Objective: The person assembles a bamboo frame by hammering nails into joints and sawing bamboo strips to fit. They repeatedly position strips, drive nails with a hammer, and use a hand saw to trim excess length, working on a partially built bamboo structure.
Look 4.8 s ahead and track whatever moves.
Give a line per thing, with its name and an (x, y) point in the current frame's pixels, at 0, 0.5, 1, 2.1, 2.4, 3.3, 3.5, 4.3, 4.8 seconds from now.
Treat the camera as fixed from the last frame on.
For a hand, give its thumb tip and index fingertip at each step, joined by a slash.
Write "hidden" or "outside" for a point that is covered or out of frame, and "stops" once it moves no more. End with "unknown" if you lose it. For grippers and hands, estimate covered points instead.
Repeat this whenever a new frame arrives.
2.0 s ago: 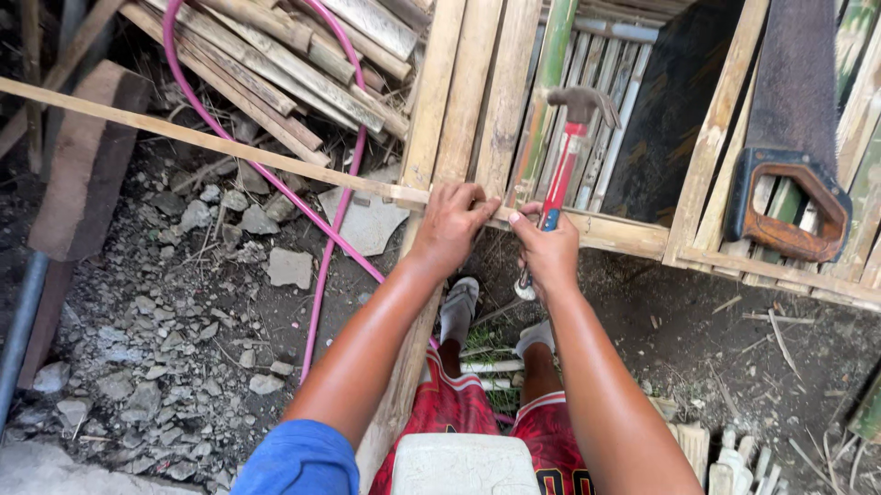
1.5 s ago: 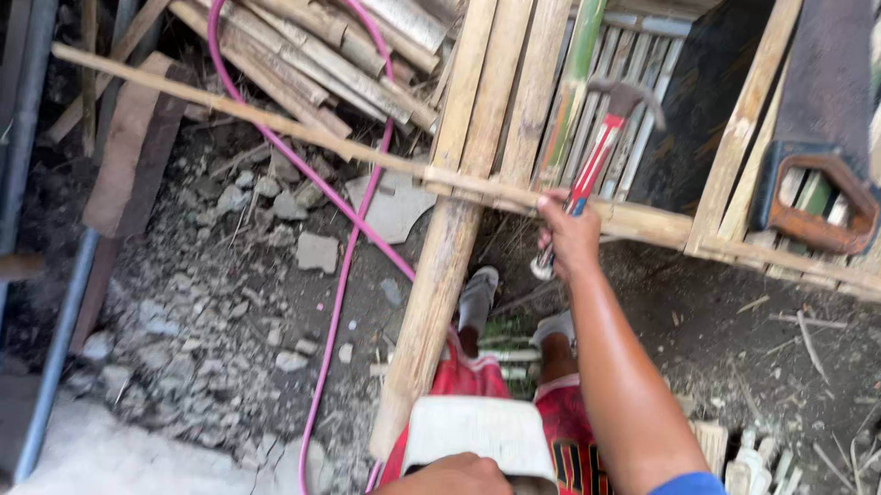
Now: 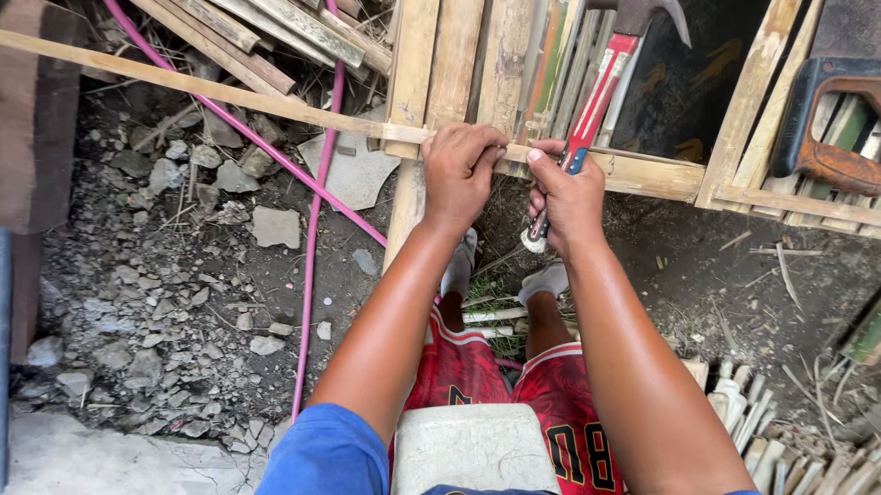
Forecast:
red-handled claw hammer: (595, 110) (584, 212) (552, 215) (590, 235) (656, 286) (551, 205) (608, 238) (585, 224) (522, 241)
long thin bamboo strip: (220, 92) (222, 93) (211, 91) (193, 80) (158, 77) (123, 88) (123, 91) (14, 104) (14, 104)
left hand: (500, 149)/(501, 140) (503, 150)/(502, 142) (502, 151)/(502, 141) (477, 152)/(484, 138) (478, 149)/(484, 136) (481, 150)/(487, 138) (479, 148)/(485, 136) (494, 418)/(500, 399) (489, 411)/(501, 382)
right hand: (536, 154)/(540, 152) (563, 278)/(552, 280) (557, 274)/(558, 282) (568, 294)/(569, 290) (571, 298)/(571, 291) (565, 268)/(578, 265) (570, 274)/(577, 268) (582, 303)/(591, 286) (535, 315)/(543, 299)

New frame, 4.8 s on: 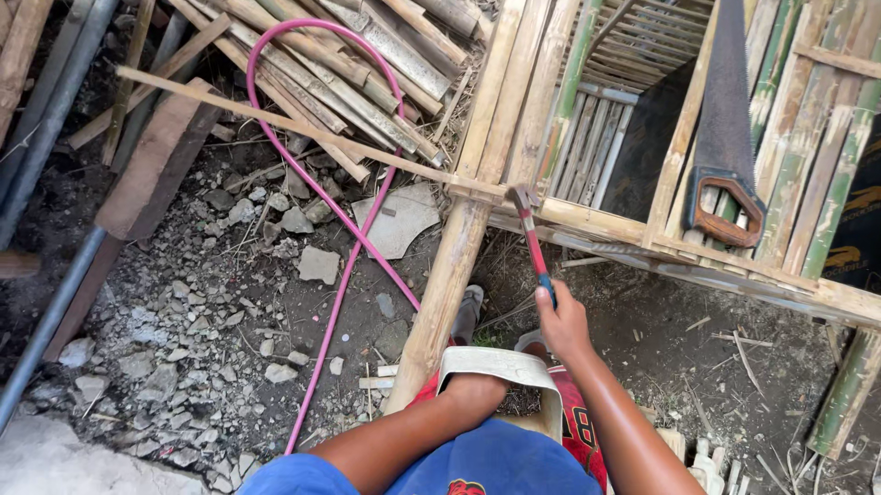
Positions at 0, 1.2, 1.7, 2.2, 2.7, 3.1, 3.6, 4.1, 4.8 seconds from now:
red-handled claw hammer: (534, 245) (502, 228) (505, 225) (504, 217) (515, 227) (508, 215) (497, 206) (513, 202) (740, 232)
long thin bamboo strip: (292, 127) (292, 127) (333, 130) (326, 131) (322, 121) (325, 128) (301, 116) (300, 116) (322, 130)
left hand: (498, 387)/(508, 367) (448, 195)/(449, 180) (461, 178)/(465, 174) (459, 182)/(464, 178) (438, 175)/(449, 169) (437, 176)/(450, 168) (437, 176)/(451, 166) (441, 198)/(444, 177) (543, 364)/(536, 333)
right hand: (540, 291)/(545, 289) (505, 266)/(515, 273) (508, 263)/(514, 280) (496, 254)/(501, 266) (515, 264)/(523, 279) (501, 245)/(506, 257) (509, 241)/(519, 254) (522, 247)/(529, 255) (713, 282)/(726, 282)

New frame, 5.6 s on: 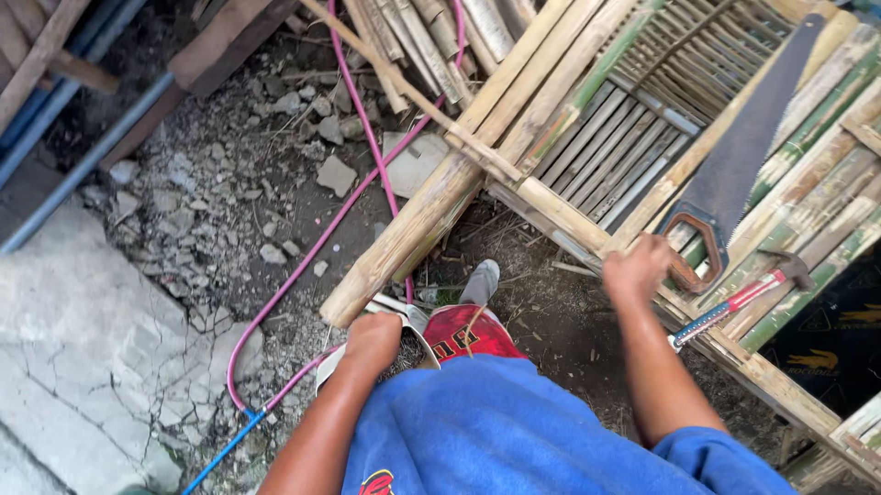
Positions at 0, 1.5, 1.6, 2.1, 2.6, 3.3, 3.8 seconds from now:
hand saw: (736, 165) (424, 129) (428, 129) (413, 125) (395, 143) (399, 158) (413, 129)
long thin bamboo strip: (372, 58) (372, 58) (343, 34) (336, 32) (343, 34) (347, 41) (347, 42)
left hand: (388, 335)/(390, 335) (421, 120)/(421, 120) (442, 111)/(441, 105) (453, 123)/(443, 129) stops
right hand: (616, 255)/(647, 236) (384, 209)/(388, 215) (385, 207)/(390, 214) (370, 202)/(370, 212) (333, 220)/(341, 221) (342, 231)/(348, 237) (361, 204)/(364, 211)

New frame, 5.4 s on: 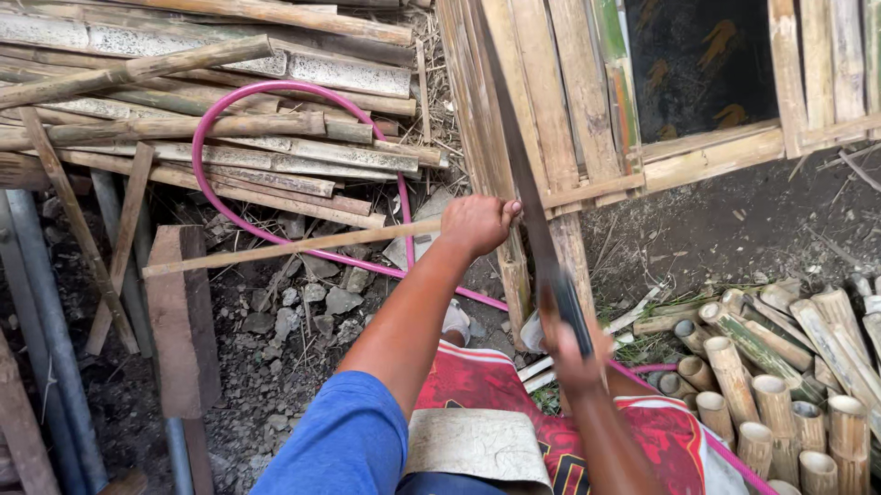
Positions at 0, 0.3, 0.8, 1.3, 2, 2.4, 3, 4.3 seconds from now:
hand saw: (530, 206) (554, 286) (542, 253) (567, 184) outside outside outside outside
long thin bamboo strip: (335, 241) (338, 231) (321, 243) (298, 324) (572, 128) outside outside outside
left hand: (517, 203)/(495, 217) (518, 203)/(501, 217) (516, 200)/(496, 214) (486, 211)/(475, 220) (860, 55)/(780, 77) outside outside outside
right hand: (569, 346)/(564, 332) (589, 418)/(579, 406) (583, 376)/(571, 366) (654, 336)/(636, 336) (878, 5)/outside outside outside outside

